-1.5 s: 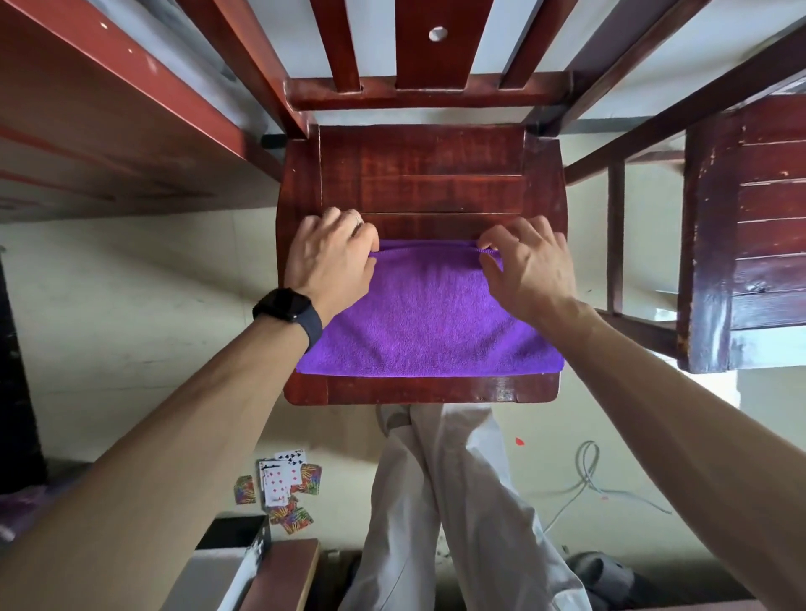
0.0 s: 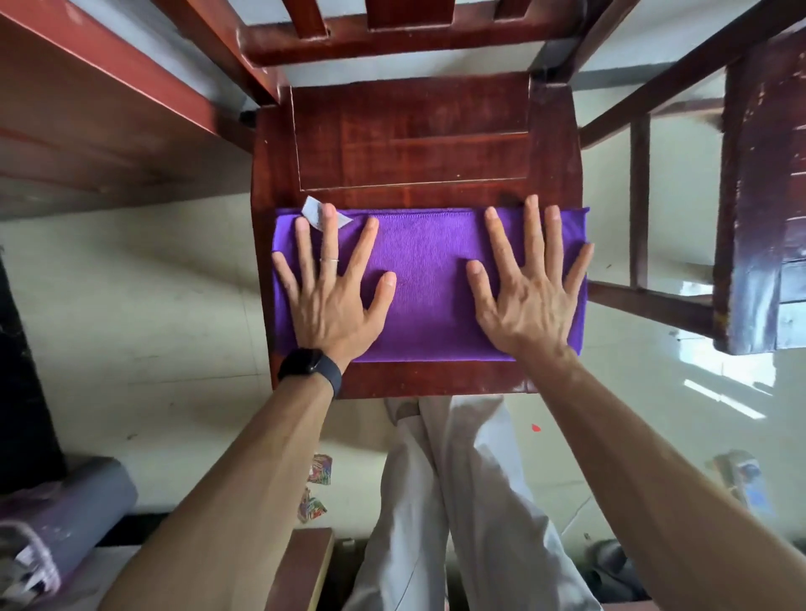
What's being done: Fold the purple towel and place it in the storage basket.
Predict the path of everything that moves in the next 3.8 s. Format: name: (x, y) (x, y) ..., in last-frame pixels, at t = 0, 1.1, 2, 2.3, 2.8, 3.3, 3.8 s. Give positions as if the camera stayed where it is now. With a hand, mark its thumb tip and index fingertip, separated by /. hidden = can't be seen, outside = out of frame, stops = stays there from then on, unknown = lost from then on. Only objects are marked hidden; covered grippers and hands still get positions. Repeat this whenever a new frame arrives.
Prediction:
purple towel: (431, 285) (454, 271) (456, 280) (454, 271) stops
left hand: (385, 275)/(367, 222) (394, 388)/(380, 396) (383, 216)/(370, 255) (384, 193)/(377, 227) (401, 222)/(382, 199) (435, 267)/(428, 206) (392, 247)/(374, 242)
right hand: (475, 263)/(498, 214) (510, 390)/(523, 389) (542, 224)/(537, 238) (537, 205)/(533, 227) (527, 243)/(552, 235) (481, 254)/(525, 208) (496, 256)/(520, 253)

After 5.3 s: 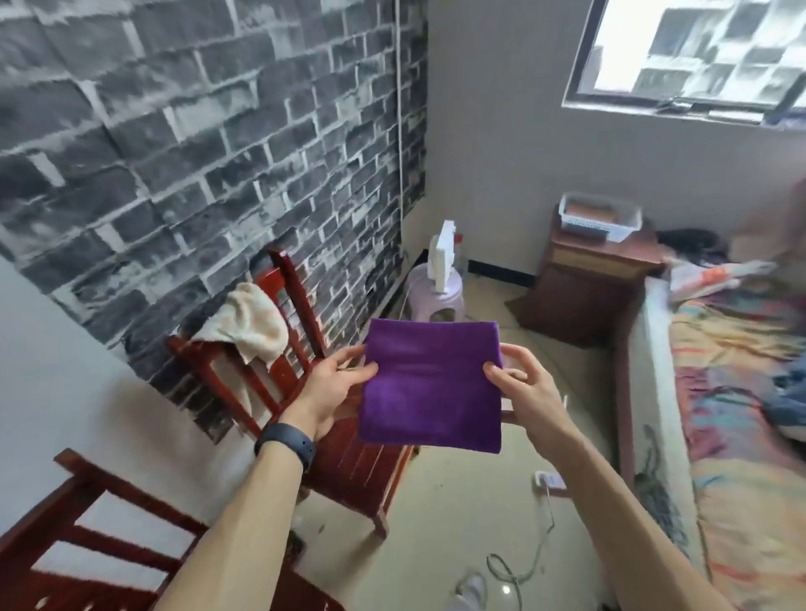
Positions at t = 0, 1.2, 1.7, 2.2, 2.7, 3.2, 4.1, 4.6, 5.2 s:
purple towel: (432, 384) (581, 185) (598, 187) (600, 203) (597, 202) (594, 208) (589, 219) (587, 221) (595, 203)
left hand: (378, 367)/(375, 350) (556, 176)/(556, 171) (579, 178)/(578, 176) (583, 190)/(579, 193) (578, 193)/(575, 194) (577, 197)/(572, 198) (587, 215)/(581, 208) (586, 218)/(581, 208) (584, 187)/(578, 175)
right hand: (485, 366)/(486, 350) (610, 186)/(618, 183) (623, 188)/(627, 186) (621, 204)/(623, 205) (617, 203)/(621, 203) (613, 210)/(616, 209) (598, 216)/(602, 214) (595, 219)/(601, 216) (606, 188)/(598, 183)

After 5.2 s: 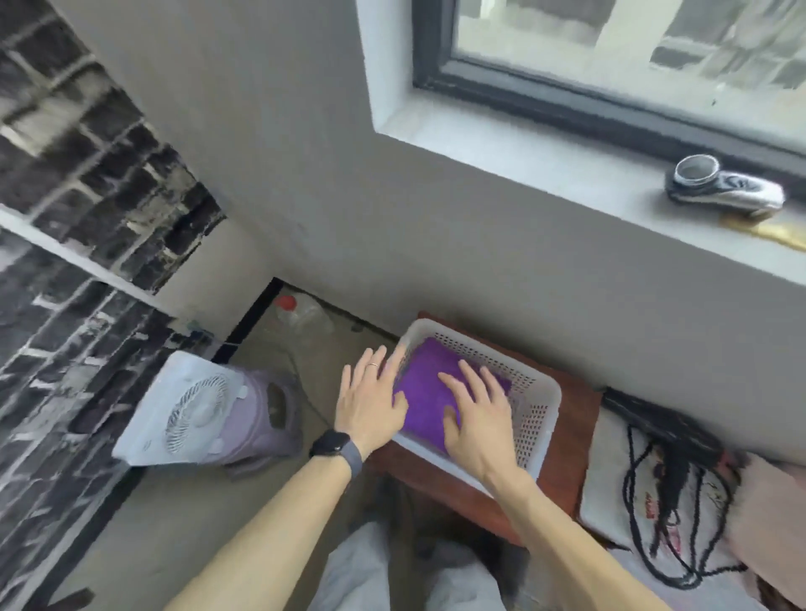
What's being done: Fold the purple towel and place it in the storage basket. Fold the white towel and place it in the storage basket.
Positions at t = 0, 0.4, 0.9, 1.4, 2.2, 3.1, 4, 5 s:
left hand: (400, 394)/(398, 344) (108, 595)/(65, 558) outside unknown
right hand: (448, 412)/(444, 376) (185, 526)/(160, 505) outside unknown

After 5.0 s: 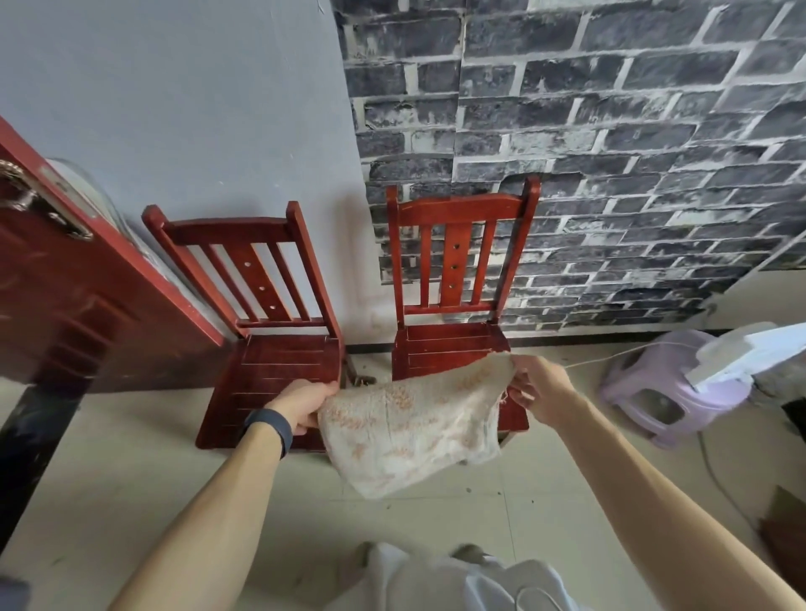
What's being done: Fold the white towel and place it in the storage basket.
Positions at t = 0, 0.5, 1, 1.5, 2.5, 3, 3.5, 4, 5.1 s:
white towel with orange pattern: (416, 423) (445, 339) (456, 421) (452, 370) (448, 371) (448, 362) (447, 368) (446, 375) (448, 366)
left hand: (342, 384)/(331, 401) (351, 331)/(347, 324) (382, 395)/(376, 391) (397, 348)/(398, 352) (406, 407)/(397, 411) (404, 399)/(404, 397) (401, 410)/(398, 412) (402, 416)/(397, 418) (416, 416)/(412, 416)
right hand: (505, 367)/(504, 366) (537, 329)/(533, 316) (542, 384)/(539, 376) (512, 357)/(509, 351) (494, 419)/(509, 423) (497, 393)/(506, 406) (498, 415)/(504, 419) (495, 429)/(505, 433) (512, 412)/(514, 404)

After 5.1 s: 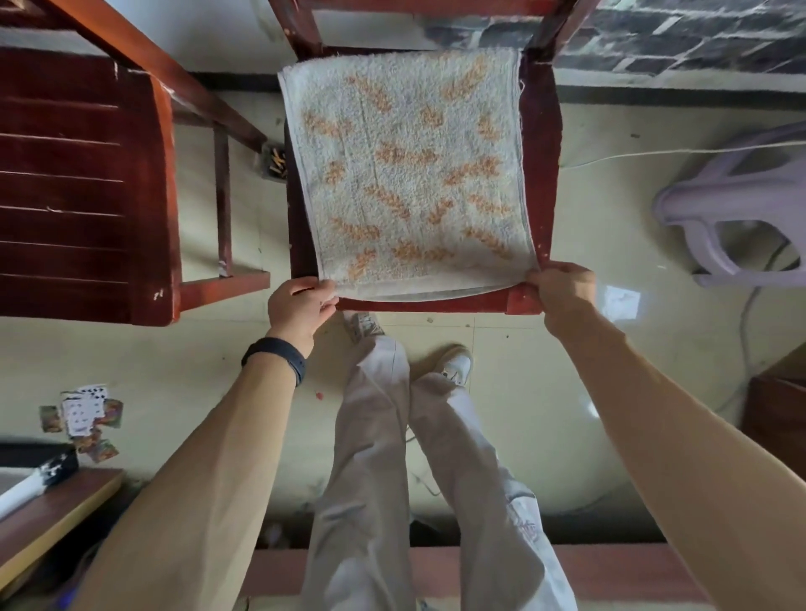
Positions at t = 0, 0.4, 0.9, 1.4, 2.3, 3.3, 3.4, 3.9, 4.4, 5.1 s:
white towel with orange pattern: (412, 179) (417, 188) (416, 180) (418, 212) (409, 177) (408, 142) (407, 143) (401, 214) stops
left hand: (335, 285)/(326, 283) (342, 298)/(341, 298) (309, 283)/(301, 267) (332, 317)/(317, 316) (294, 186)/(284, 223) (294, 64)/(281, 86) (292, 64)/(279, 83) (308, 150)/(292, 161) (301, 126)/(289, 141) (296, 137)/(287, 150)
right hand: (524, 283)/(531, 269) (528, 287)/(532, 281) (552, 276)/(555, 257) (531, 315)/(543, 310) (527, 180)/(521, 181) (530, 87)/(524, 87) (527, 87)/(520, 89) (513, 172)/(515, 175) (530, 171)/(526, 173) (515, 152)/(520, 160)

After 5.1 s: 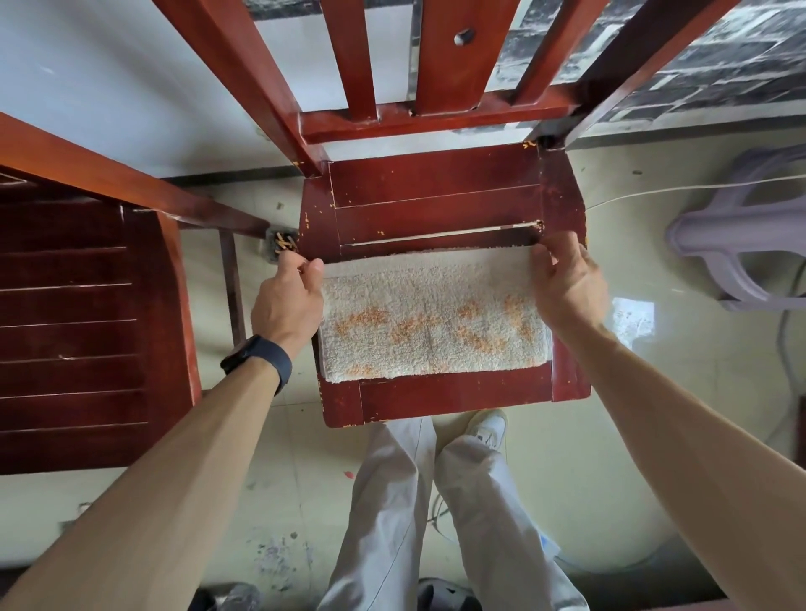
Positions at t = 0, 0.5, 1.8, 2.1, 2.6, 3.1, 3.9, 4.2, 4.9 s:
white towel with orange pattern: (433, 314) (434, 312) (443, 293) (446, 299) (455, 387) (445, 336) (442, 307) (443, 307) (439, 315)
left hand: (312, 257)/(303, 268) (368, 296)/(348, 274) (405, 375)/(378, 355) (408, 391)/(398, 393) (401, 462)/(406, 448) (393, 315)/(378, 352) (386, 249)/(378, 287) (418, 287)/(400, 260) (408, 309)/(376, 305)
right hand: (543, 244)/(546, 247) (514, 281)/(521, 267) (501, 384)/(518, 386) (491, 391)/(503, 388) (526, 449)/(526, 438) (510, 299)/(508, 315) (489, 237)/(501, 265) (477, 279)/(502, 262) (481, 308)/(501, 302)

